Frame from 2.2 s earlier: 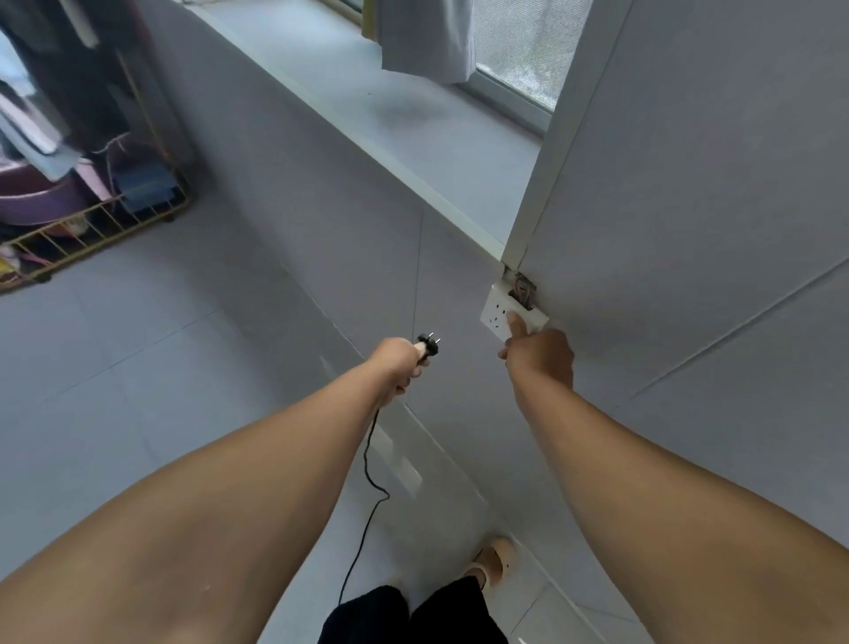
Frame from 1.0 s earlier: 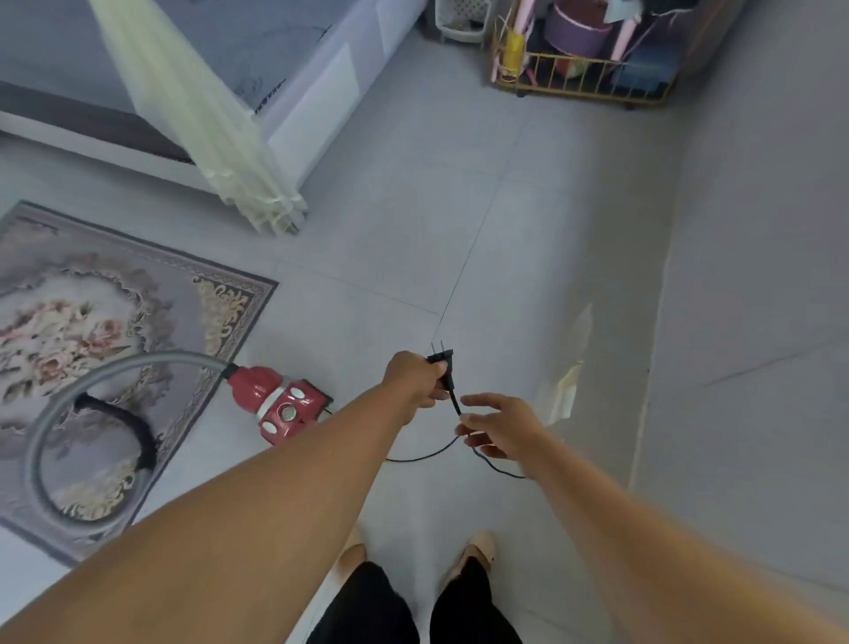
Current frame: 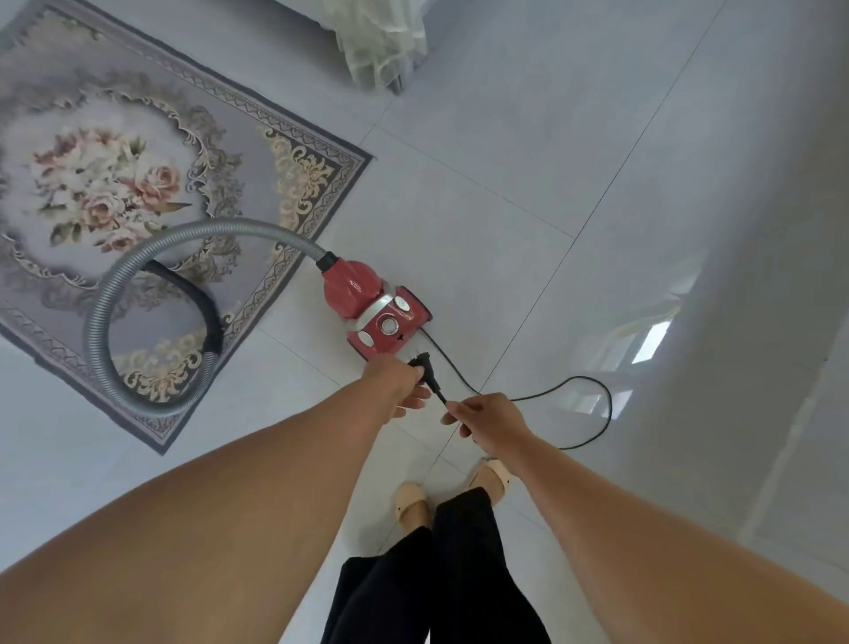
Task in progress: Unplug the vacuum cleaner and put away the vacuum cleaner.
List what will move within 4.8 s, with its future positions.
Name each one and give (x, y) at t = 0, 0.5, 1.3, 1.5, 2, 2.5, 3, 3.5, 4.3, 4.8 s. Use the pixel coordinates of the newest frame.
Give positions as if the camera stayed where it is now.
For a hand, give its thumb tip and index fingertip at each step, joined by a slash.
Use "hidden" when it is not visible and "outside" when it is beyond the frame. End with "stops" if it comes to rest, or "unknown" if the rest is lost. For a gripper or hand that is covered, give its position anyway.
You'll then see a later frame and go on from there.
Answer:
black power plug with cord: (424, 368) (420, 354) (400, 337) (385, 336) (385, 336) (385, 336) (385, 336) hidden hidden hidden
grey ribbed vacuum hose: (109, 289) (109, 289) (109, 289) (109, 289) (109, 289) (109, 289) (109, 289) (109, 289) (109, 289) (160, 197)
left hand: (418, 369)/(421, 382) (386, 327)/(387, 323) (393, 288)/(381, 289) (387, 287)/(381, 290) (388, 288)/(382, 291) (388, 287)/(382, 291) (387, 288)/(381, 291) (387, 287)/(382, 290) (354, 291)/(353, 286) (285, 253)/(298, 229)
right hand: (451, 400)/(445, 421) (420, 375)/(414, 388) (407, 348)/(410, 345) (395, 330)/(400, 301) (400, 325)/(400, 298) (402, 325)/(401, 295) (400, 324)/(397, 295) (399, 324)/(395, 295) (389, 311)/(387, 312) (356, 308)/(379, 308)

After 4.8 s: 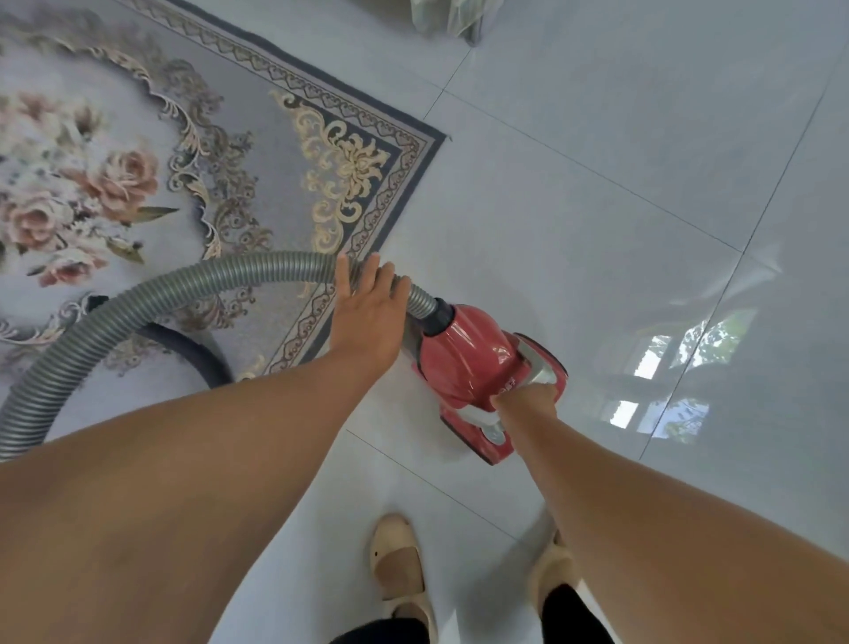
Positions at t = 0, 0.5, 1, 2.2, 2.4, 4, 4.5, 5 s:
red canister vacuum cleaner: (487, 376) (494, 357) (619, 281) outside outside outside outside outside
grey ribbed vacuum hose: (166, 292) (248, 310) (431, 234) outside outside outside outside outside
left hand: (381, 313)/(402, 267) (398, 308)/(395, 282) (528, 217)/(524, 203) outside outside outside outside outside
right hand: (495, 397)/(524, 390) (529, 368)/(538, 357) (653, 276)/(662, 287) outside outside outside unknown

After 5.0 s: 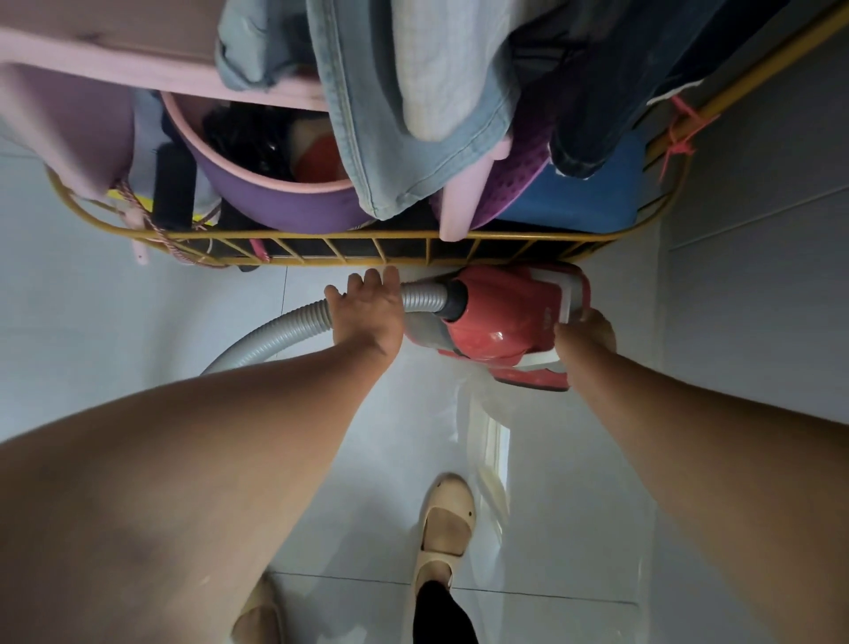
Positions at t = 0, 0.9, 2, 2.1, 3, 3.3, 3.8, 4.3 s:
grey ribbed vacuum hose: (272, 337) (246, 414) (487, 569) (504, 578) (508, 617) (447, 552) (462, 296) (526, 322)
left hand: (377, 301)/(383, 273) (234, 460)/(205, 462) (390, 497)/(335, 501) (406, 504)/(345, 508) (536, 373)/(482, 387) (534, 311)/(471, 341) (441, 326)/(433, 292) (542, 360)/(505, 310)
right hand: (559, 317)/(575, 317) (259, 573)/(241, 605) (634, 552)/(640, 530) (662, 554)/(672, 522) (532, 531)/(646, 397) (439, 478)/(498, 358) (433, 413)/(444, 355) (532, 369)/(526, 341)

